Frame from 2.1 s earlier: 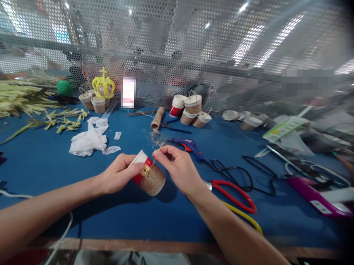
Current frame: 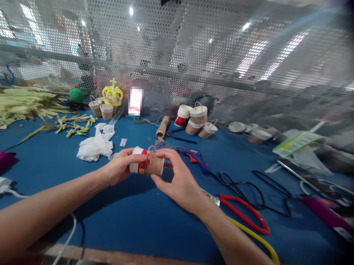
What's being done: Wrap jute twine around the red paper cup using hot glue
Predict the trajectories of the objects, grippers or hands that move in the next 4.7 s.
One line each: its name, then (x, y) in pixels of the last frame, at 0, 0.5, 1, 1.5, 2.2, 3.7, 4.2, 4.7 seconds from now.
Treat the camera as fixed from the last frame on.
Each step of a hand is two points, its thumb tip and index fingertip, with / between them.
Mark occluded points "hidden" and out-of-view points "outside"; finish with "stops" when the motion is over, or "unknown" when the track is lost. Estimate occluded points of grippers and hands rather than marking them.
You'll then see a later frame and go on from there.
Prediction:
red paper cup wrapped in twine: (148, 163) (144, 168) (149, 181) (151, 185) (149, 171) (146, 172) stops
blue hot glue gun: (194, 156) (194, 156) (194, 156) (194, 156) (194, 153) (179, 185) (179, 187) (182, 183)
left hand: (148, 156)/(149, 157) (149, 155)/(147, 162) (155, 167)/(143, 178) (156, 166)/(152, 182) (149, 156)/(152, 168) (147, 154)/(146, 170) (147, 156)/(145, 171) (147, 157)/(146, 173)
right hand: (156, 174)/(155, 156) (148, 181)/(147, 163) (162, 161)/(151, 154) (160, 159)/(154, 154) (195, 160)/(195, 160) (175, 190)/(178, 193) (175, 192)/(178, 196) (177, 190)/(181, 195)

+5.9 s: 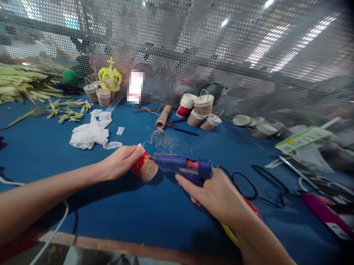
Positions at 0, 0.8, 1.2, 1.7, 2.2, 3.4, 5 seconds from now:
blue hot glue gun: (185, 167) (184, 172) (186, 165) (186, 163) (186, 163) hidden (175, 184)

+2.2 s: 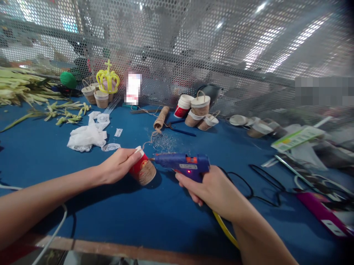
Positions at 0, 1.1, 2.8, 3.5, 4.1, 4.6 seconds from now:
blue hot glue gun: (184, 164) hidden (173, 184) (183, 166) (193, 139) (187, 143)

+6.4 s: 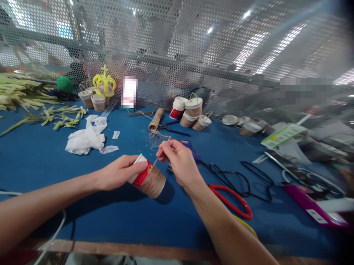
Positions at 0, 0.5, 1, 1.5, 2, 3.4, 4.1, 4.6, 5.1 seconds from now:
red paper cup wrapped in twine: (149, 178) (151, 178) (151, 179) (151, 178) (143, 160) (141, 151) (138, 160) (136, 163) (136, 165)
jute twine strand: (157, 160) (157, 160) (156, 158) (155, 158) (151, 145) (146, 136) (141, 140) (140, 141) (138, 141)
left hand: (149, 162)/(149, 174) (148, 164)/(151, 175) (149, 169)/(148, 181) (146, 170)/(147, 182) (139, 146)/(145, 155) (139, 151)/(143, 146) (142, 152)/(138, 158) (140, 151)/(135, 159) (136, 150)/(131, 161)
right hand: (162, 142)/(161, 149) (160, 143)/(159, 151) (155, 147)/(155, 155) (154, 149)/(155, 159) (158, 143)/(154, 153) (147, 163)/(152, 144) (141, 166)/(143, 152) (140, 172)/(139, 153) (140, 168)/(141, 156)

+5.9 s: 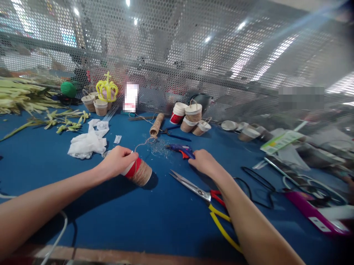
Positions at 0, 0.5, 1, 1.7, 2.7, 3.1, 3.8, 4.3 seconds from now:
blue hot glue gun: (184, 151) (203, 142) (176, 175) (170, 182) (175, 176) (176, 173) (177, 169) (177, 168)
right hand: (190, 158)/(191, 161) (190, 154)/(194, 162) (166, 182)/(179, 194) (167, 185)/(170, 191) (169, 182)/(175, 190) (169, 182)/(178, 193) (169, 178)/(182, 192) (169, 177)/(182, 191)

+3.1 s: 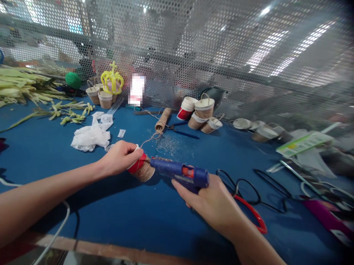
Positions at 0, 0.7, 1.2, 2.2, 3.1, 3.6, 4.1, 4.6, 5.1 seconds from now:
blue hot glue gun: (183, 173) (184, 168) (185, 167) (183, 172) (182, 164) (176, 178) (174, 181) (181, 166) (178, 161)
right hand: (174, 182)/(184, 194) (175, 177)/(189, 194) (175, 176)/(188, 193) (174, 182)/(189, 197) (174, 172)/(188, 191) (171, 184)/(175, 191) (172, 187)/(173, 190) (172, 175)/(187, 193) (170, 170)/(179, 186)

